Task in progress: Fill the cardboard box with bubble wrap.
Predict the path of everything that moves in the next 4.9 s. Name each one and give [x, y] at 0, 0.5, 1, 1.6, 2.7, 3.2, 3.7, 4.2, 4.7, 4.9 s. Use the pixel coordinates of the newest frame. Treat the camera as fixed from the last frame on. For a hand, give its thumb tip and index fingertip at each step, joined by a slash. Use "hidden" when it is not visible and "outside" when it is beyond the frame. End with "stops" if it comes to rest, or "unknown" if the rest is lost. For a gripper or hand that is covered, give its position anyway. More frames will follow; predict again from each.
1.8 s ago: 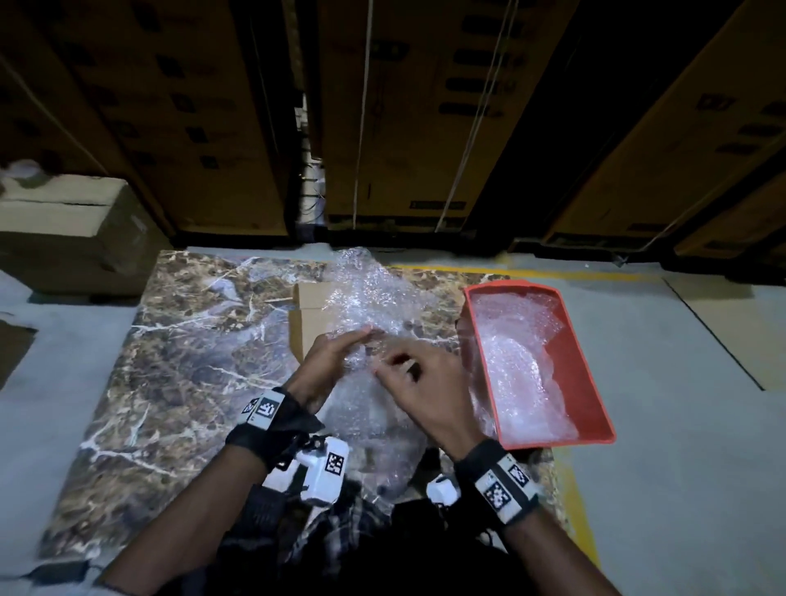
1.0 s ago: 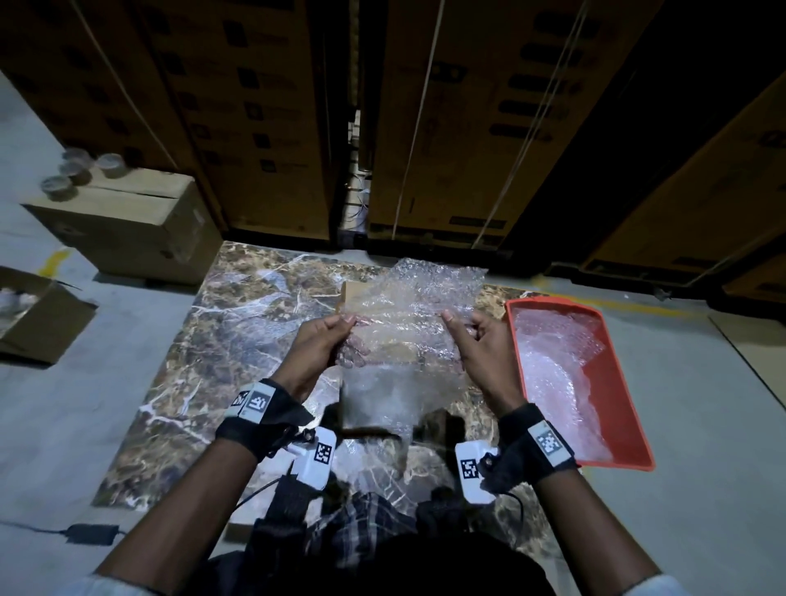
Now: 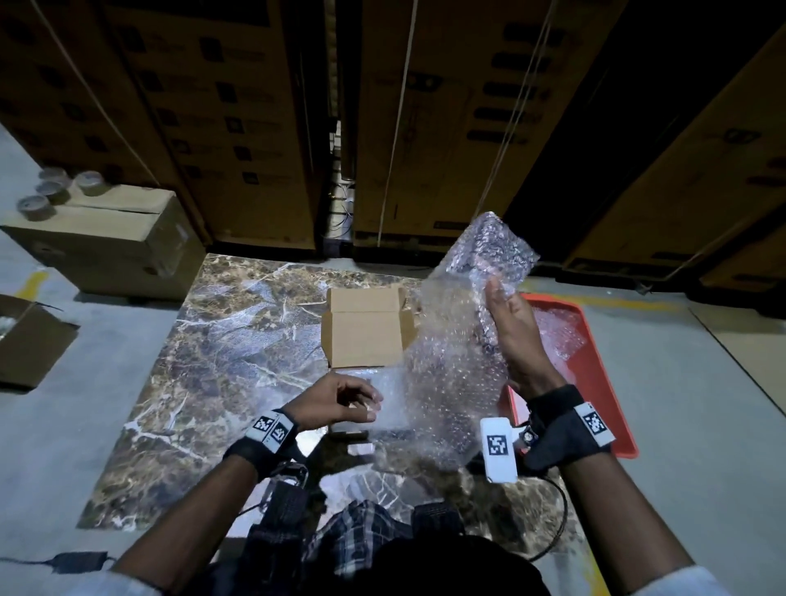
clear bubble wrap sheet: [457, 338] [416, 352] [394, 378] [391, 348] [377, 360] stops
left hand: [372, 412]/[378, 399] [373, 307]/[404, 314] [356, 331]/[361, 319] [345, 328]/[342, 312] [329, 300]/[333, 316] [338, 337]/[335, 317] [334, 330]/[334, 321] [316, 329]/[330, 326] [336, 320]/[332, 318] [340, 333]/[332, 318]
right hand: [488, 275]/[476, 295] [448, 295]/[442, 291] [437, 342]/[447, 318] [434, 329]/[429, 315] [440, 317]/[429, 323] [422, 338]/[433, 302] [427, 336]/[426, 330] [439, 338]/[428, 328] [444, 315]/[432, 328] [427, 336]/[432, 328]

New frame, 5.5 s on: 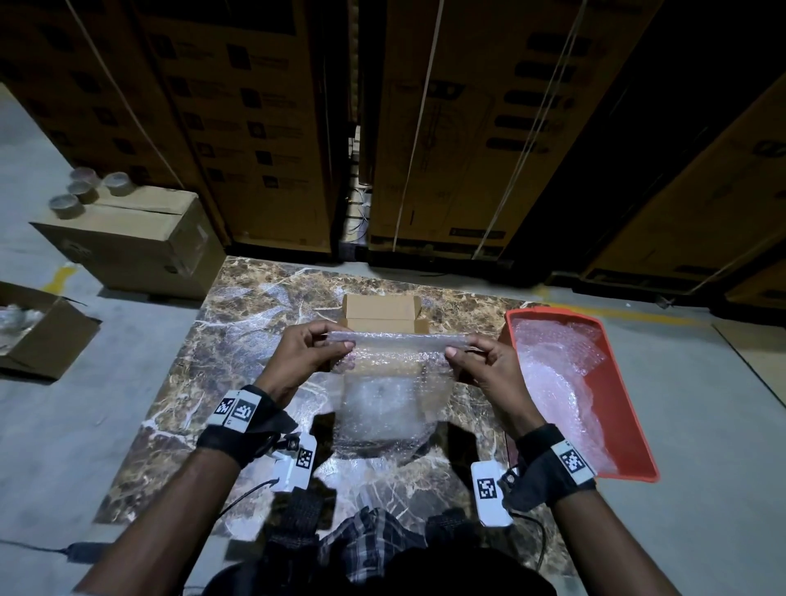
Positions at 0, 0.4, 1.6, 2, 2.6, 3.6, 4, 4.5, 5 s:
left hand: [349, 348]/[350, 337] [333, 342]/[351, 340] [351, 341]/[353, 335] [331, 332]/[351, 338] [364, 351]/[359, 323] [362, 369]/[359, 350] [347, 373]/[354, 359] [352, 358]/[354, 358] [356, 384]/[356, 342]
right hand: [450, 353]/[449, 348] [466, 347]/[451, 348] [448, 355]/[451, 341] [470, 349]/[449, 352] [441, 366]/[456, 341] [434, 367]/[433, 354] [441, 374]/[434, 362] [446, 359]/[433, 366] [428, 376]/[432, 348]

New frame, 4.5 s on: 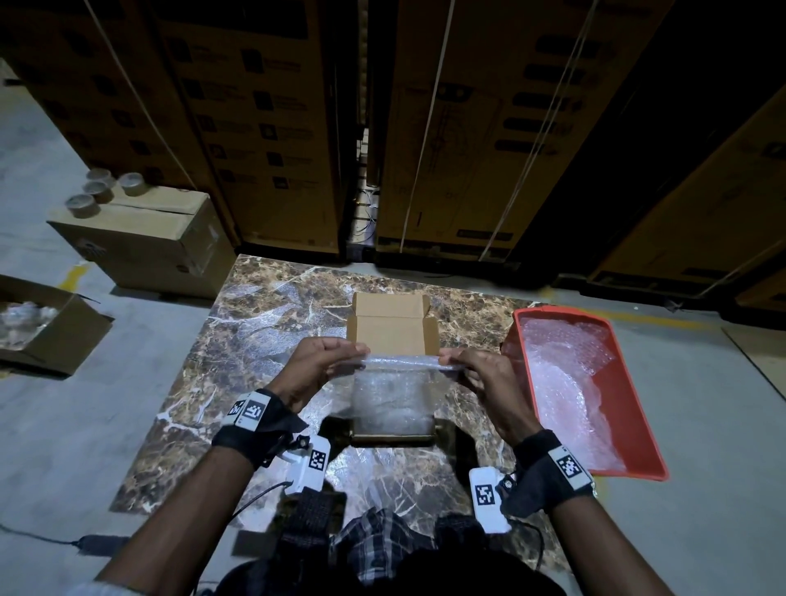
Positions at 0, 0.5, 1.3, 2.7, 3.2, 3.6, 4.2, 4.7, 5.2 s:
left hand: [365, 352]/[365, 353] [368, 378]/[368, 337] [354, 359]/[363, 350] [358, 364]/[363, 351] [361, 351]/[364, 344] [370, 367]/[369, 333] [352, 359]/[365, 348] [365, 365]/[363, 339] [360, 366]/[355, 355]
right hand: [456, 354]/[443, 361] [438, 371]/[442, 343] [449, 361]/[441, 349] [443, 364]/[442, 361] [459, 350]/[440, 353] [437, 368]/[453, 341] [450, 364]/[442, 351] [443, 363]/[445, 357] [438, 368]/[443, 360]

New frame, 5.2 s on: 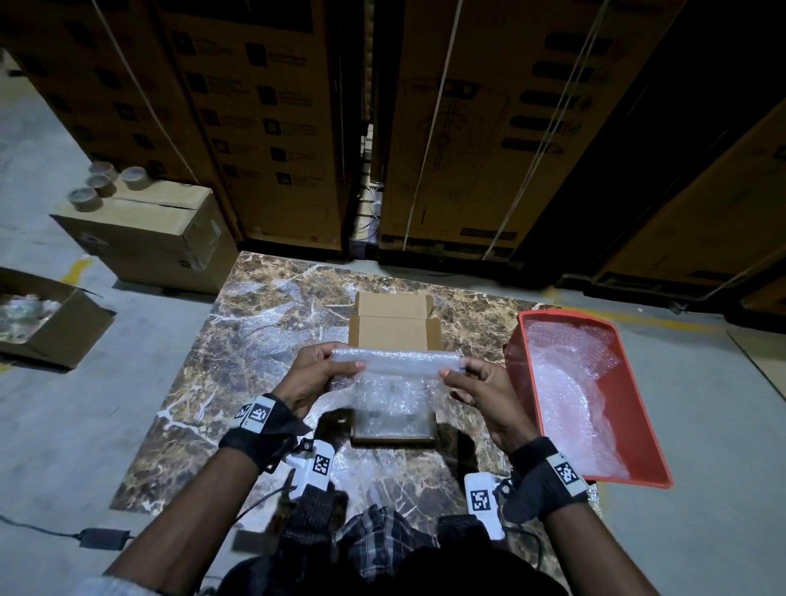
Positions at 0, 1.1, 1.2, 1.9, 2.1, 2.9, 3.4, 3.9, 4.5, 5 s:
clear bubble wrap sheet: [397, 369] [399, 367] [394, 362] [398, 366] [397, 367] [393, 390] [348, 364] [334, 385] [403, 394] [412, 395]
small cardboard box with hinged lid: [394, 366] [394, 366] [394, 366] [394, 366] [394, 366] [394, 366] [394, 364] [395, 364] [363, 374] [367, 374]
left hand: [362, 369]/[358, 357] [361, 364]/[361, 352] [361, 365]/[360, 338] [361, 373]/[356, 355] [356, 371]/[359, 356] [357, 407]/[360, 392] [325, 395]/[330, 386] [313, 416]/[315, 407] [372, 411]/[377, 404] [389, 400]/[396, 389]
right hand: [442, 373]/[447, 363] [445, 368]/[447, 366] [440, 374]/[450, 364] [447, 367]/[450, 355] [448, 374]/[444, 359] [432, 387]/[434, 377] [399, 403]/[400, 405] [355, 425]/[364, 423] [414, 449]/[417, 447] [432, 409]/[441, 370]

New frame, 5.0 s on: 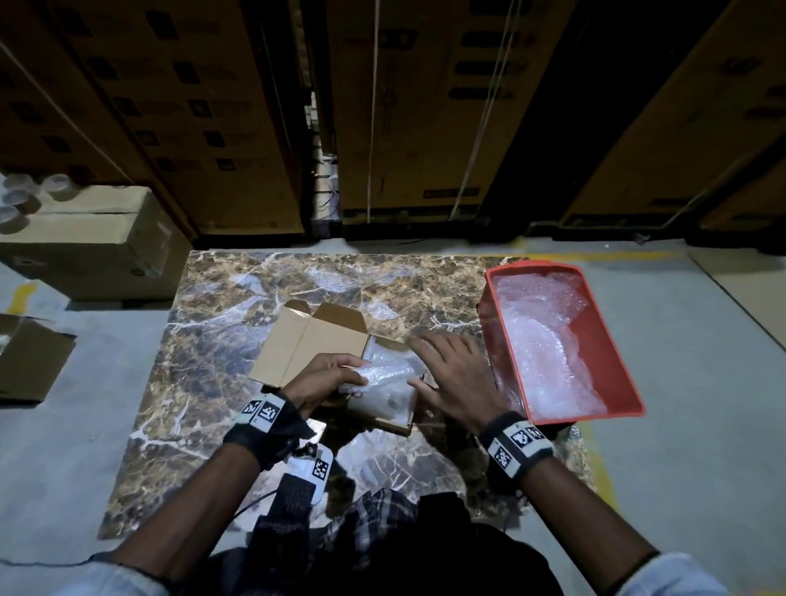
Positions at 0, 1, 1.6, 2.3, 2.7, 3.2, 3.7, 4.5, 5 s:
clear bubble wrap sheet: [387, 372] [385, 367] [373, 377] [360, 394] [355, 378] [362, 366] [382, 377] [383, 404] [381, 402]
left hand: [365, 382]/[371, 369] [371, 381]/[362, 366] [380, 356]/[357, 378] [359, 367]/[367, 362] [347, 352]/[363, 358] [363, 367]/[360, 333] [378, 380]/[385, 355] [360, 410]/[366, 399] [367, 396]/[371, 389]
right hand: [409, 383]/[412, 343] [401, 369]/[400, 366] [381, 359]/[384, 341] [373, 378]/[359, 358] [360, 388]/[354, 359] [378, 366]/[369, 354] [392, 381]/[386, 364] [397, 414]/[385, 395] [402, 407]/[392, 395]

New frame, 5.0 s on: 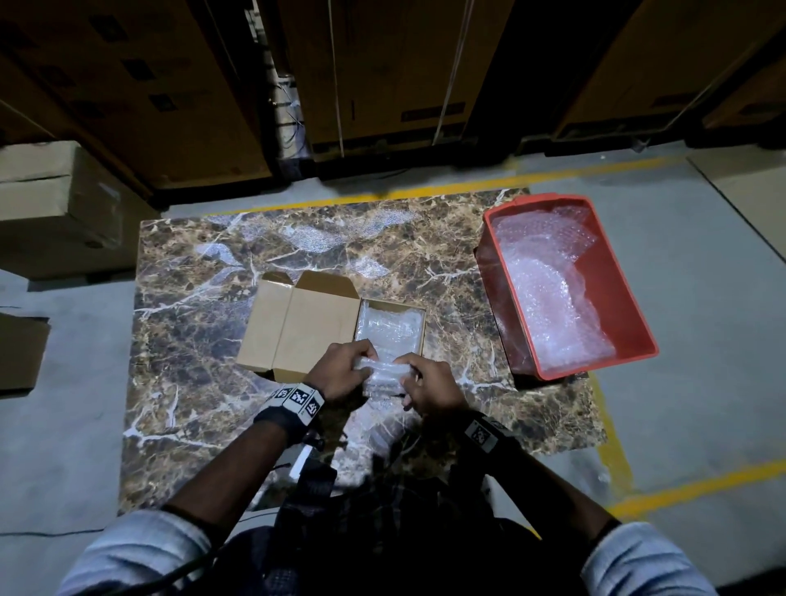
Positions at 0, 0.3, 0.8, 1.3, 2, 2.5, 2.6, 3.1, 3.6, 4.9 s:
small cardboard box with hinged lid: [334, 332] [334, 332] [334, 332] [334, 332] [334, 332] [336, 334] [336, 335] [338, 329] [350, 321] [367, 312]
left hand: [368, 370]/[371, 362] [359, 390]/[369, 378] [382, 409]/[368, 386] [365, 379]/[363, 376] [367, 403]/[353, 393] [362, 406]/[351, 395] [360, 403]/[354, 390] [333, 397]/[335, 393] [331, 391]/[319, 397] [450, 313]/[442, 317]
right hand: [407, 376]/[394, 365] [407, 382]/[395, 371] [398, 396]/[403, 386] [395, 379]/[396, 381] [404, 399]/[400, 394] [394, 393]/[400, 400] [397, 393]/[402, 398] [412, 398]/[414, 400] [362, 364]/[364, 365] [562, 234]/[566, 249]

